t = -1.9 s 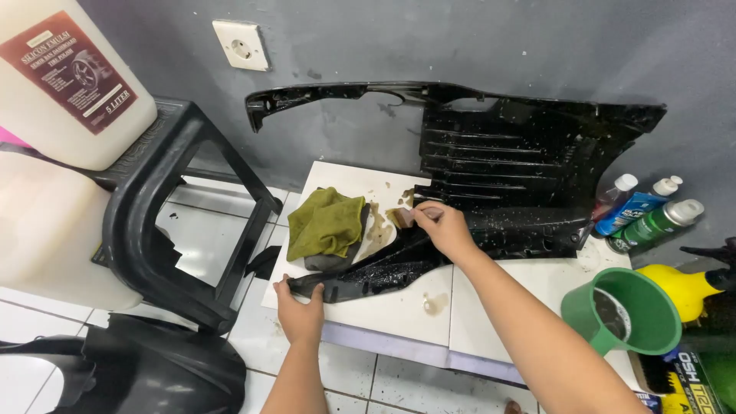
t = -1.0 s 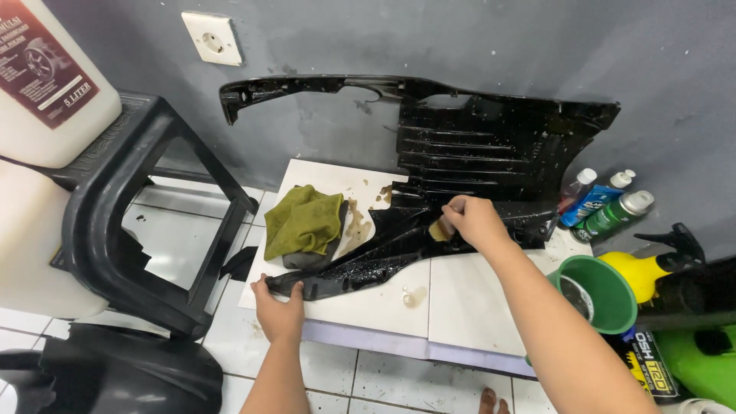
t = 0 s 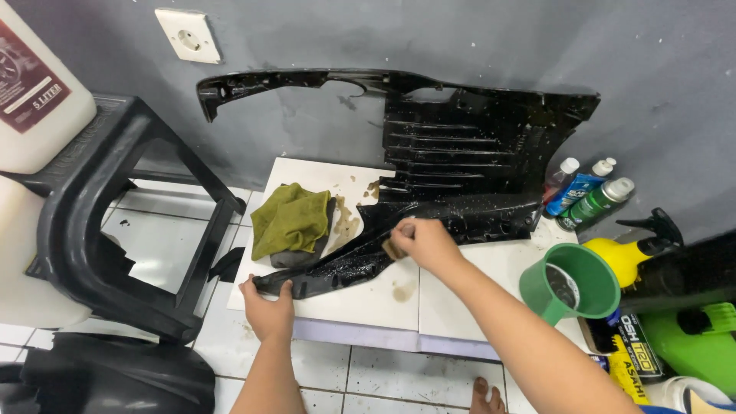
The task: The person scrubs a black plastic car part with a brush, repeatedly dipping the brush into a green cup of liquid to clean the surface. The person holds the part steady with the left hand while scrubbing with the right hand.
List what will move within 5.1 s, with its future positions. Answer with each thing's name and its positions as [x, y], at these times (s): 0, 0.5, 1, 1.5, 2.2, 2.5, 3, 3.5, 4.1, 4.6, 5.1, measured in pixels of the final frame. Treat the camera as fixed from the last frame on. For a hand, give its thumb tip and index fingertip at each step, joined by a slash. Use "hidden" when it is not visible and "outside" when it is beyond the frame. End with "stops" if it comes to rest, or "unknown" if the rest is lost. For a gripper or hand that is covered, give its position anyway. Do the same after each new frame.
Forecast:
wet black ribbed plastic panel: [439, 173] [438, 172] [440, 169] [446, 172] [449, 170] [450, 171] [456, 169] [449, 171] [444, 173] [444, 176] [443, 179]
small wooden-handled brush: [398, 243] [387, 248] [408, 223] [397, 226] [381, 244] [384, 243] [383, 241] [403, 231] [382, 252] [376, 263] [361, 257]
left hand: [287, 281]/[250, 275] [288, 284]/[258, 277] [288, 282]/[259, 276] [292, 275]/[267, 270] [292, 275]/[260, 267] [259, 195]/[185, 170] [280, 99]/[270, 107] [288, 127]/[270, 142] [285, 143]/[270, 146] [282, 156]/[265, 152] [283, 150]/[269, 146]
right hand: [395, 229]/[396, 243] [378, 248]/[379, 247] [398, 223]/[399, 221] [396, 220]/[397, 219] [381, 238]/[381, 239] [388, 234]/[388, 234] [387, 234]/[385, 235] [396, 232]/[398, 230] [376, 251]/[381, 250] [375, 260]/[376, 257] [371, 251]/[370, 249]

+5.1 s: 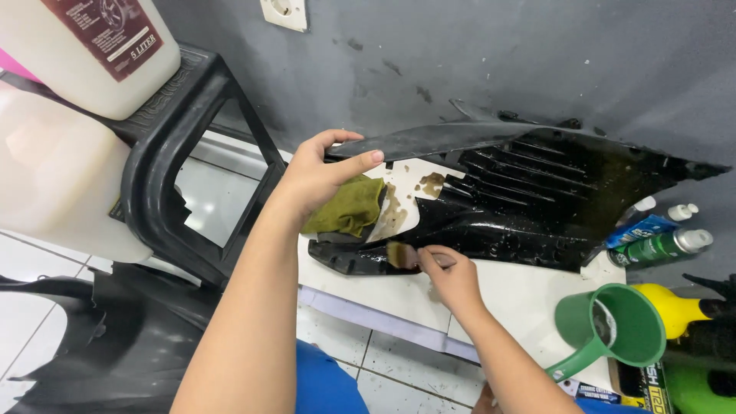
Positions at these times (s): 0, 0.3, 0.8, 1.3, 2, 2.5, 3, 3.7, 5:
small wooden-handled brush: [412, 256] [398, 264] [353, 268] [351, 262] [337, 264] [333, 260] [326, 270] [326, 270] [349, 264]
left hand: [380, 156]/[358, 141] [378, 159]/[356, 141] [378, 159]/[360, 142] [373, 162]/[355, 145] [369, 161]/[354, 148] [368, 163]/[353, 149] [364, 161]/[358, 145] [360, 162]/[353, 146] [357, 158]/[344, 146]
right hand: [423, 254]/[421, 250] [412, 250]/[412, 248] [355, 276]/[351, 273] [352, 269]/[350, 266] [344, 278]/[338, 273] [340, 277]/[334, 270] [333, 287]/[327, 284] [332, 285]/[327, 279] [351, 281]/[346, 275]

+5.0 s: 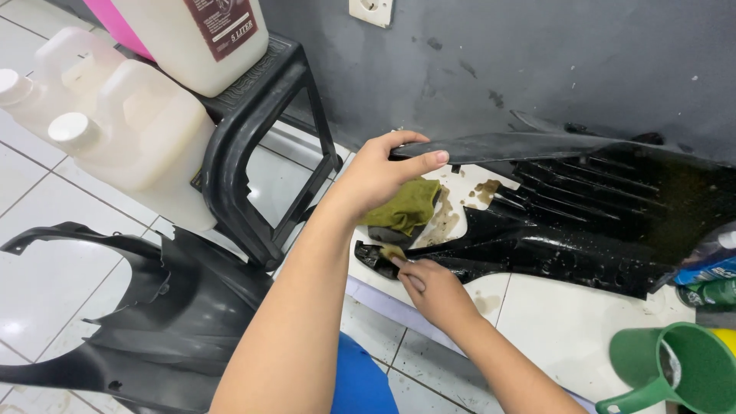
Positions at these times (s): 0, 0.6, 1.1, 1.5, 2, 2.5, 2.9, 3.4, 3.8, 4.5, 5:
small wooden-handled brush: [401, 262] [400, 266] [406, 270] [403, 269] [418, 268] [409, 281] [411, 279] [405, 274] [410, 280] [397, 278] [415, 277]
right hand: [401, 278]/[397, 273] [401, 272]/[399, 268] [412, 266]/[414, 263] [404, 267]/[407, 263] [419, 265]/[420, 263] [409, 286]/[402, 284] [411, 285]/[403, 283] [410, 276]/[404, 274] [412, 283]/[406, 280] [398, 285]/[393, 281] [415, 285]/[408, 282]

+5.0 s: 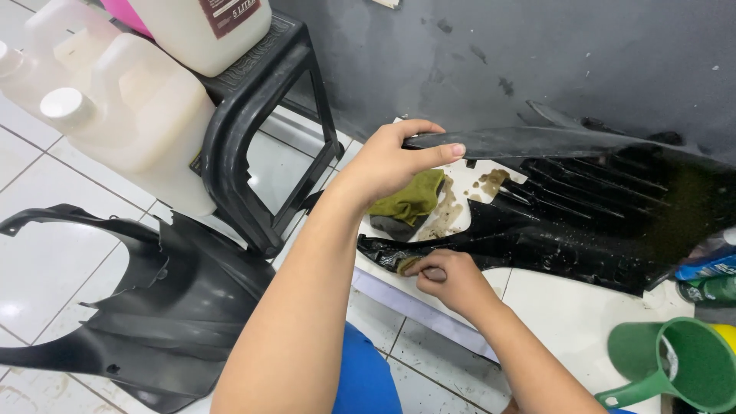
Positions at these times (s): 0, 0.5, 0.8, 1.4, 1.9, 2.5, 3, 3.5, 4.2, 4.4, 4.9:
wet black ribbed plastic panel: [574, 199] [581, 197] [587, 196] [609, 200] stops
small wooden-handled brush: [419, 268] [449, 279] [467, 271] [466, 275] [493, 264] [492, 263] [507, 255] [499, 255] [523, 251] [478, 266] [522, 266]
left hand: [459, 149]/[439, 134] [465, 152]/[448, 137] [460, 149]/[445, 145] [471, 146]/[435, 139] [475, 149]/[438, 142] [470, 146]/[434, 141] [472, 144]/[435, 145] [463, 142]/[425, 144] [473, 141]/[432, 144] [474, 141]/[434, 143] [467, 142]/[429, 144]
right hand: [419, 276]/[411, 273] [451, 294]/[444, 286] [476, 284]/[461, 276] [465, 298]/[458, 289] [488, 284]/[485, 276] [485, 284]/[482, 277] [501, 274]/[496, 265] [503, 268]/[495, 259] [513, 272]/[507, 265] [477, 285]/[470, 279] [527, 259]/[518, 253]

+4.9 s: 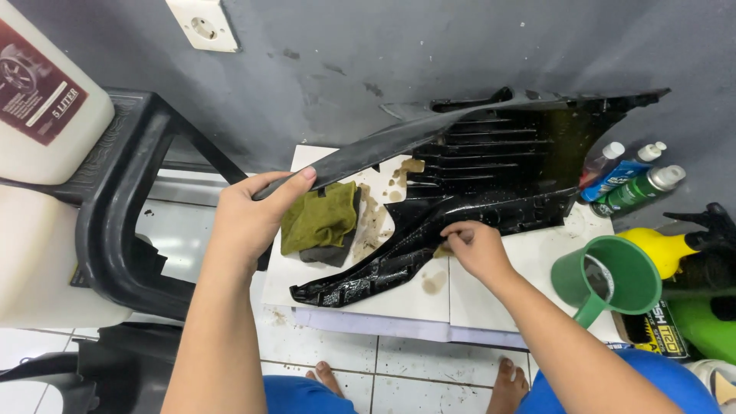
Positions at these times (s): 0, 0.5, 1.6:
small wooden-handled brush: [450, 245] [422, 261] [416, 255]
right hand: [451, 237]/[442, 234] [426, 254]/[417, 248] [419, 260]/[416, 257]

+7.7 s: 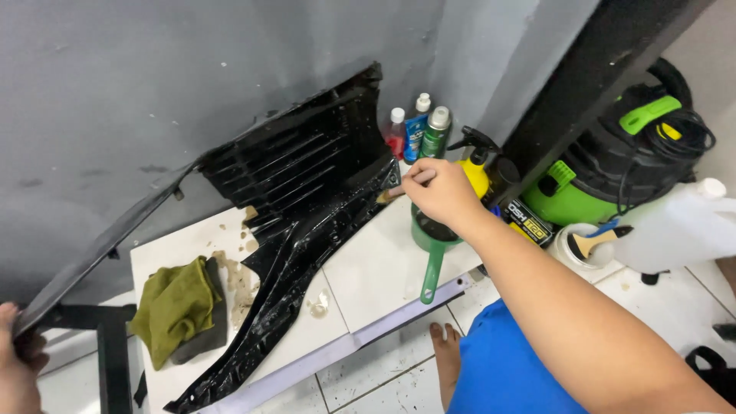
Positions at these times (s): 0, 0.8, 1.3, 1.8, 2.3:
wet black ribbed plastic panel: [301, 193] [271, 201] [267, 200] stops
small wooden-handled brush: [403, 187] [338, 211] [351, 209] [349, 219] [323, 241]
left hand: [11, 312]/[21, 311] [42, 318]/[41, 321] [57, 318]/[59, 327] [53, 314]/[60, 315] [59, 311]/[70, 319]
right hand: [411, 180]/[406, 189] [345, 208]/[342, 208] [354, 205]/[349, 214] [352, 213]/[351, 222] [324, 242]/[319, 246]

